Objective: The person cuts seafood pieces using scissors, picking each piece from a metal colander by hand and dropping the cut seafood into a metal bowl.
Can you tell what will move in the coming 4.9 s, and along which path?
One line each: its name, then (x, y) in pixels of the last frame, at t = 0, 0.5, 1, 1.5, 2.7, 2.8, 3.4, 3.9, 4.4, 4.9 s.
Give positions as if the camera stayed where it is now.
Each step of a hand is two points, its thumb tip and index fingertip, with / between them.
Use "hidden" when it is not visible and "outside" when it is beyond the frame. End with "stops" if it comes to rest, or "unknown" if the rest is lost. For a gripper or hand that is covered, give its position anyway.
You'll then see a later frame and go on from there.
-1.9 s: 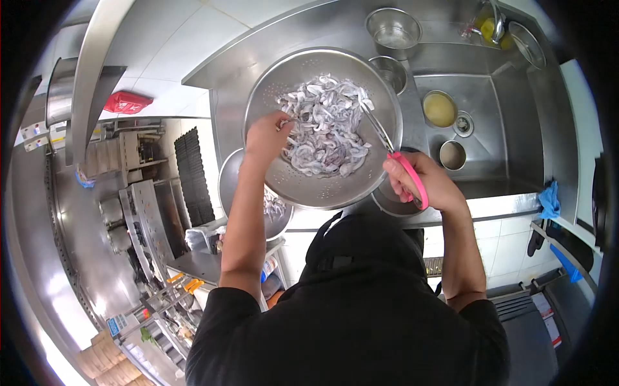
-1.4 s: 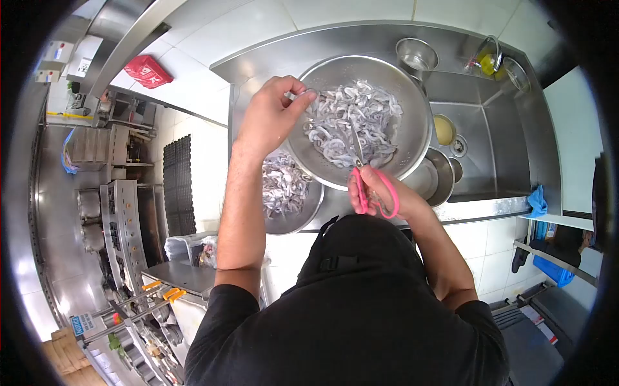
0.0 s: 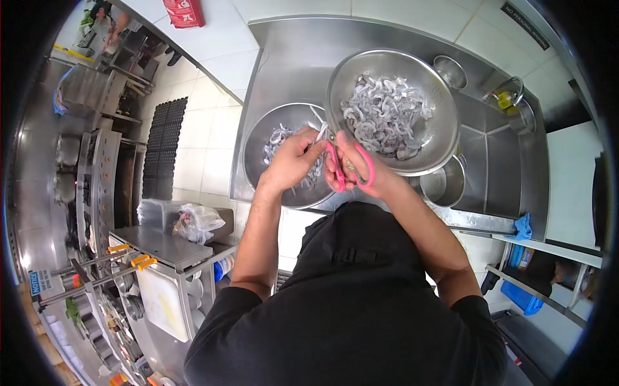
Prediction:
pink-handled scissors: (334, 143) (333, 161) (327, 164) (327, 166) (331, 160) (331, 159) (330, 158) (329, 159) (324, 162) (320, 163)
raw squid piece: (320, 130) (282, 142) (284, 132) (288, 134) (296, 132) (297, 133) (302, 134) (309, 146) (303, 151) (299, 161)
left hand: (325, 146)/(325, 148) (291, 156)/(279, 136) (288, 141)/(283, 124) (292, 138)/(286, 131) (294, 134)/(294, 130) (296, 135)/(297, 131) (301, 139)/(302, 137) (310, 152)/(312, 155) (301, 157)/(302, 158) (296, 167)/(296, 160)
right hand: (340, 132)/(337, 169) (325, 140)/(334, 173) (320, 166)/(339, 193) (318, 171)/(342, 195) (320, 167)/(342, 190) (320, 167)/(344, 188) (320, 173)/(340, 180) (319, 174)/(342, 174) (315, 179)/(338, 180) (309, 172)/(338, 188)

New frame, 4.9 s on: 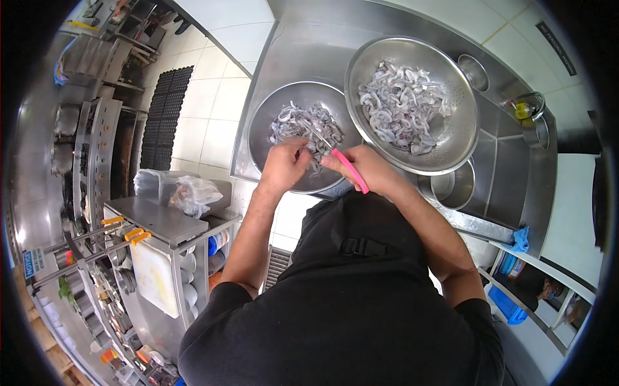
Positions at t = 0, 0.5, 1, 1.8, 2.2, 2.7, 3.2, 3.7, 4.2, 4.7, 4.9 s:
pink-handled scissors: (334, 151) (342, 161) (466, 158) (490, 154) (485, 154) (447, 141) (439, 135) (435, 127) (440, 118) (439, 142) (443, 142)
raw squid piece: hidden hidden hidden (427, 68) (461, 54) (432, 41) (418, 48) (426, 54) (413, 68) (402, 49) (409, 37)
left hand: (305, 151)/(306, 143) (292, 144)/(288, 143) (383, 89)/(386, 78) (429, 58)/(423, 54) (465, 46)/(454, 44) (451, 30)/(435, 29) (415, 57)/(431, 27) (411, 64)/(444, 34) (404, 77)/(436, 39) (395, 44)/(413, 36) (408, 29)/(418, 26)
right hand: (322, 160)/(349, 179) (333, 149)/(350, 188) (463, 143)/(451, 177) (491, 151)/(473, 176) (486, 152)/(469, 183) (442, 142)/(433, 179) (436, 137)/(425, 174) (433, 128)/(422, 161) (442, 115)/(421, 149) (452, 128)/(431, 157) (458, 129)/(433, 156)

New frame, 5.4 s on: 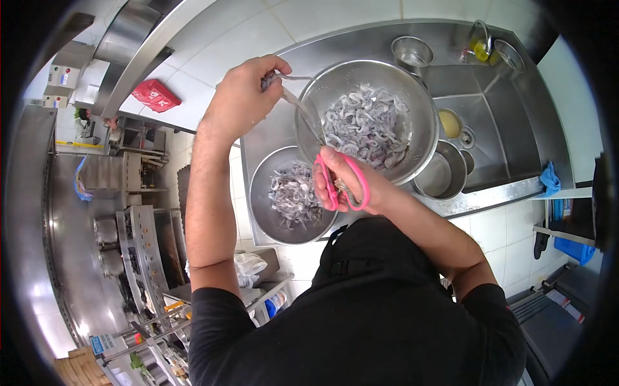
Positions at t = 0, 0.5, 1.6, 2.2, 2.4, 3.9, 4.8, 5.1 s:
pink-handled scissors: (327, 154) (319, 148) (271, 183) (291, 186) (295, 201) (302, 199) (298, 204) (289, 200)
raw squid piece: (280, 86) (289, 110) (268, 174) (264, 188) (263, 183) (280, 194) (283, 206) (289, 206)
left hand: (276, 83)/(283, 70) (278, 107)/(284, 93) (276, 183)/(281, 184) (272, 194)/(256, 179) (263, 189)/(256, 180) (280, 192)/(281, 194) (286, 207)/(285, 207) (292, 209)/(286, 204)
right hand: (328, 144)/(324, 186) (319, 137)/(319, 180) (272, 164)/(283, 204) (284, 174)/(303, 203) (287, 199)/(311, 220) (296, 218)/(320, 210) (292, 217)/(320, 219) (280, 208)/(312, 218)

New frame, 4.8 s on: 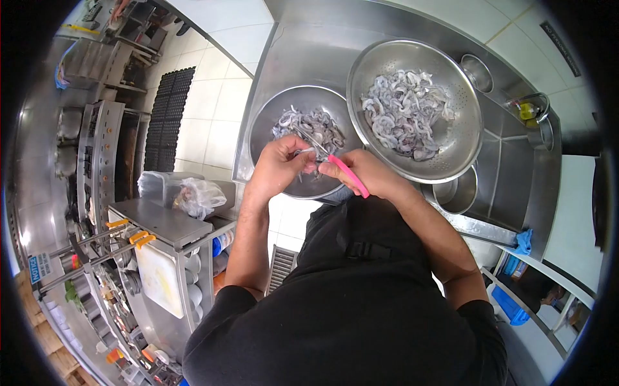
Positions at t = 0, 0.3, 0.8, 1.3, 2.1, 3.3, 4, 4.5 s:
pink-handled scissors: (330, 157) (331, 151) (337, 160) (356, 155) (508, 153) (471, 174) (446, 153) (448, 135)
raw squid piece: hidden hidden hidden hidden hidden (426, 105) (455, 76) (422, 90)
left hand: (310, 154)/(309, 154) (307, 158)/(301, 149) (315, 154)/(322, 141) (334, 147)/(340, 135) (419, 147)/(421, 136) (433, 99)/(431, 103) (455, 85)/(457, 72) (425, 103)/(438, 77)
right hand: (320, 171)/(345, 184) (320, 157)/(346, 182) (343, 140)/(349, 188) (360, 137)/(367, 189) (515, 151)/(495, 176) (475, 172)/(456, 199) (459, 145)/(427, 175) (467, 130)/(427, 155)

